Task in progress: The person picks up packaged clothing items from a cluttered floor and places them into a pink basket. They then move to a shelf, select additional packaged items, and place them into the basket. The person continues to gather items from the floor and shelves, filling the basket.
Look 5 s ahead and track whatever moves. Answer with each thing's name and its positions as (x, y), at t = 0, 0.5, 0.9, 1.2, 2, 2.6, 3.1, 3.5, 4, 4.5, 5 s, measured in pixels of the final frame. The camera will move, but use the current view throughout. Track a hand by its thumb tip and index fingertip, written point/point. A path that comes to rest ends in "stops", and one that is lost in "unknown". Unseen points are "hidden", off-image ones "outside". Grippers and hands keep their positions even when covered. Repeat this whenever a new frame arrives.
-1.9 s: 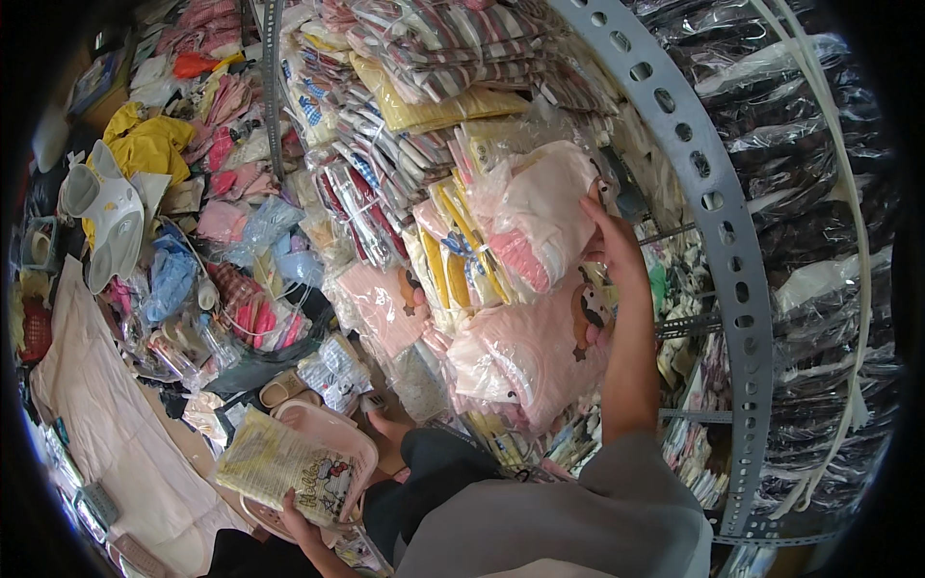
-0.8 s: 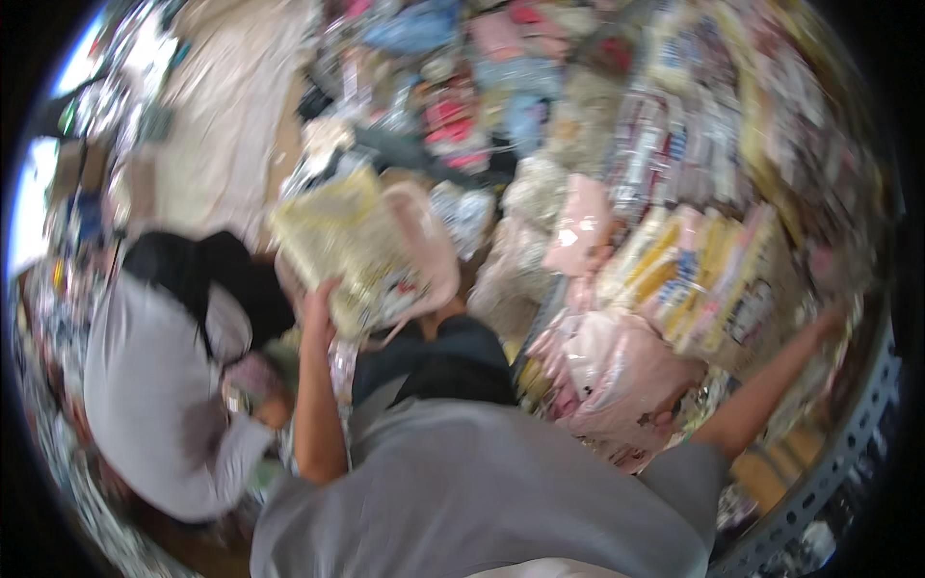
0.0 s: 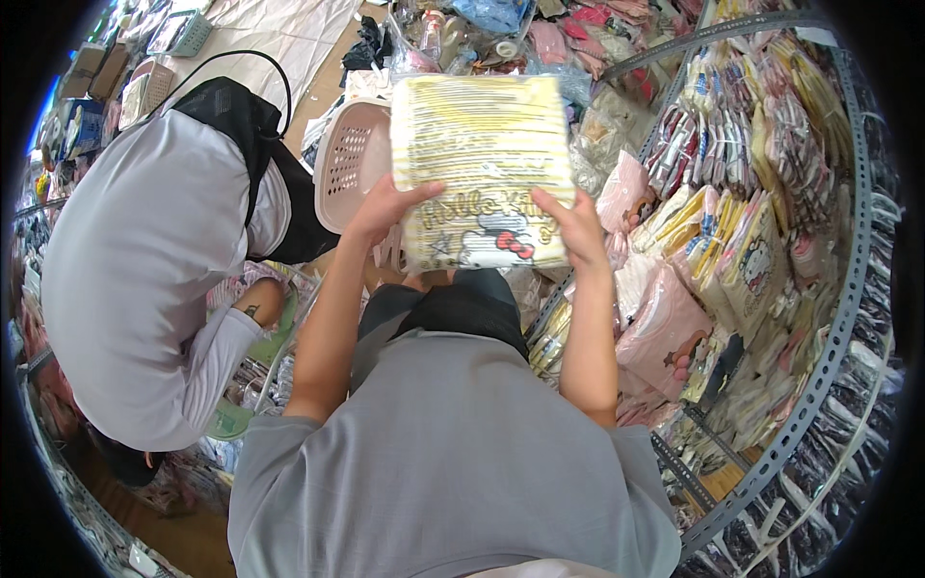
yellow striped Hello Kitty clothing package: (481, 173) (492, 190) (560, 169) (597, 138) (565, 50) (480, 45) (377, 223) (333, 426) (326, 410) (358, 402) (358, 397)
pink plastic basket: (364, 173) (379, 173) (378, 207) (350, 194) (384, 211) (378, 250) (381, 309) (398, 418) (402, 438) (377, 436) (374, 435)
left hand: (441, 186)/(439, 172) (450, 193)/(452, 178) (424, 176)/(433, 202) (393, 153)/(409, 178) (327, 229)/(358, 235) (367, 238)/(395, 243) (372, 299)/(384, 296) (355, 375)/(362, 357) (352, 434)/(349, 408) (365, 428)/(362, 413) (360, 431)/(356, 413)
right hand: (537, 194)/(535, 180) (540, 212)/(542, 200) (609, 206)/(617, 189) (631, 150)/(640, 138) (599, 31)/(604, 21) (511, 16)/(509, 4) (419, 183)/(397, 194) (322, 396)/(315, 395) (302, 417)/(300, 415) (328, 399)/(335, 386) (324, 393)/(316, 375)

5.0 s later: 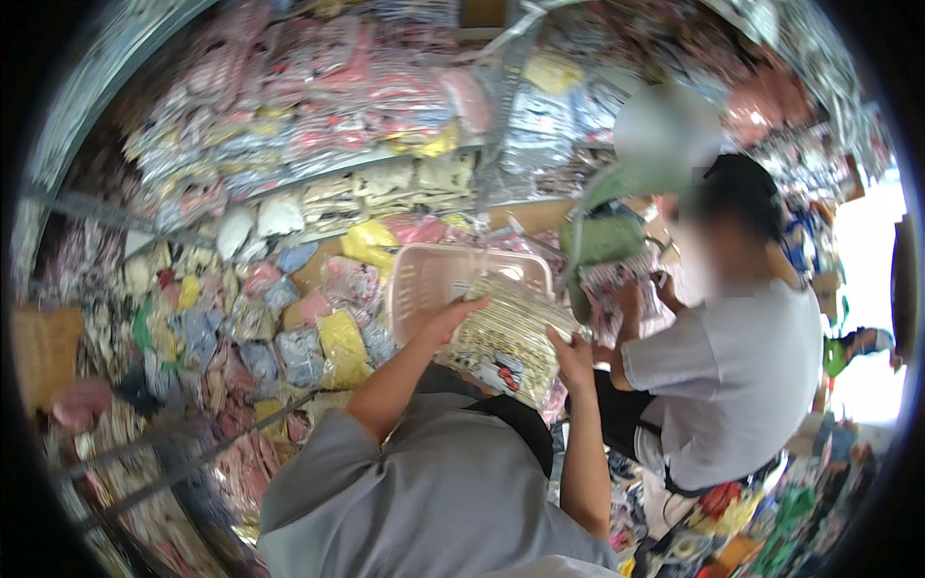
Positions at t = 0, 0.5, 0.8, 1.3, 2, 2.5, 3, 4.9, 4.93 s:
yellow striped Hello Kitty clothing package: (509, 340) (513, 332) (505, 326) (488, 262) (494, 280) (498, 288) (505, 311) (561, 528) (559, 529)
pink plastic basket: (460, 292) (451, 276) (438, 281) (402, 307) (408, 295) (396, 286) (404, 268) (473, 310) (477, 311)
left hand: (483, 298)/(490, 301) (487, 309)/(498, 294) (475, 308)/(483, 292) (419, 271)/(448, 267) (430, 273)/(447, 275) (411, 256)/(445, 268) (441, 266)/(451, 279) (461, 275)/(451, 285) (464, 279)/(453, 289)
right hand: (547, 330)/(556, 327) (529, 276)/(538, 263) (525, 296)/(522, 283) (551, 277)/(544, 271) (556, 300)/(545, 292) (549, 314)/(548, 299) (546, 339)/(552, 327) (553, 531)/(553, 533) (552, 532)/(551, 534)

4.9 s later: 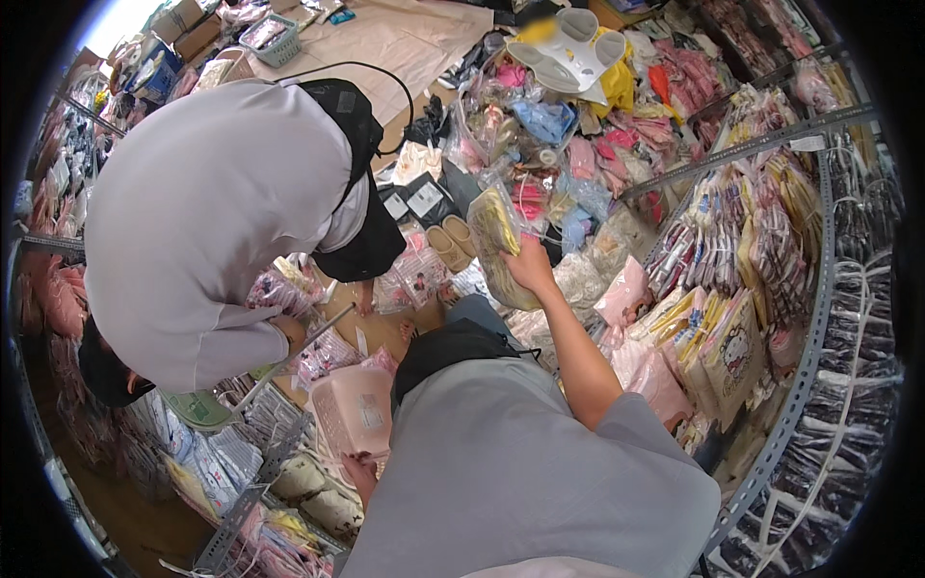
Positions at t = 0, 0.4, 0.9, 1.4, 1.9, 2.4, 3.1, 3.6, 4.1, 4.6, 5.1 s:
yellow striped Hello Kitty clothing package: (500, 243) (529, 277) (563, 298) (570, 300) (585, 287) (560, 283) (529, 294) (502, 272) (488, 187) (493, 148) (515, 120)
pink plastic basket: (356, 416) (365, 394) (404, 317) (490, 222) (545, 88) (456, 88) (435, 59) (455, 51) (441, 31) (462, 22) (471, 21)
left hand: (340, 446)/(352, 449) (343, 411)/(347, 417) (390, 321)/(391, 329) (480, 199)/(478, 208) (506, 56)/(517, 66) (438, 32)/(449, 37) (425, 10)/(432, 16) (451, 10)/(456, 15) (435, 9)/(433, 10) (461, 1)/(455, 2) outside
right hand: (505, 254)/(512, 245) (531, 281)/(535, 277) (552, 299)/(559, 296) (574, 302)/(580, 306) (580, 292)/(581, 301) (550, 288)/(549, 299) (510, 297)/(506, 303) (498, 263)/(492, 273) (483, 184)/(474, 199) (477, 138)/(472, 147) (496, 115)/(499, 124)

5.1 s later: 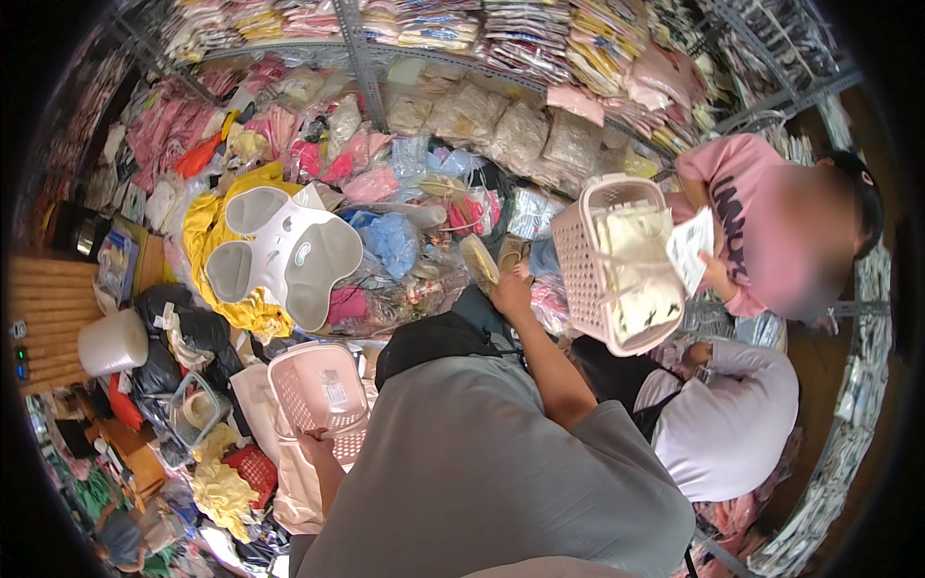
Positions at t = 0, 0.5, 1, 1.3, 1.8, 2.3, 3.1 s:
yellow striped Hello Kitty clothing package: (481, 266) (460, 261) (471, 261) (479, 263) (493, 262) (554, 121) (640, 75)
pink plastic basket: (324, 400) (342, 421) (337, 415) (325, 408) (322, 389) (342, 390) (411, 315)
left hand: (295, 427)/(308, 437) (318, 443)/(331, 448) (335, 439)/(332, 437) (328, 434)/(317, 431) (319, 413)/(311, 410) (329, 405)/(313, 400) (349, 330)/(364, 338)
right hand: (495, 286)/(497, 278) (471, 283)/(478, 280) (476, 279)/(485, 278) (481, 286)/(488, 289) (495, 285)/(500, 285) (612, 158)/(600, 148) (646, 89)/(637, 81)

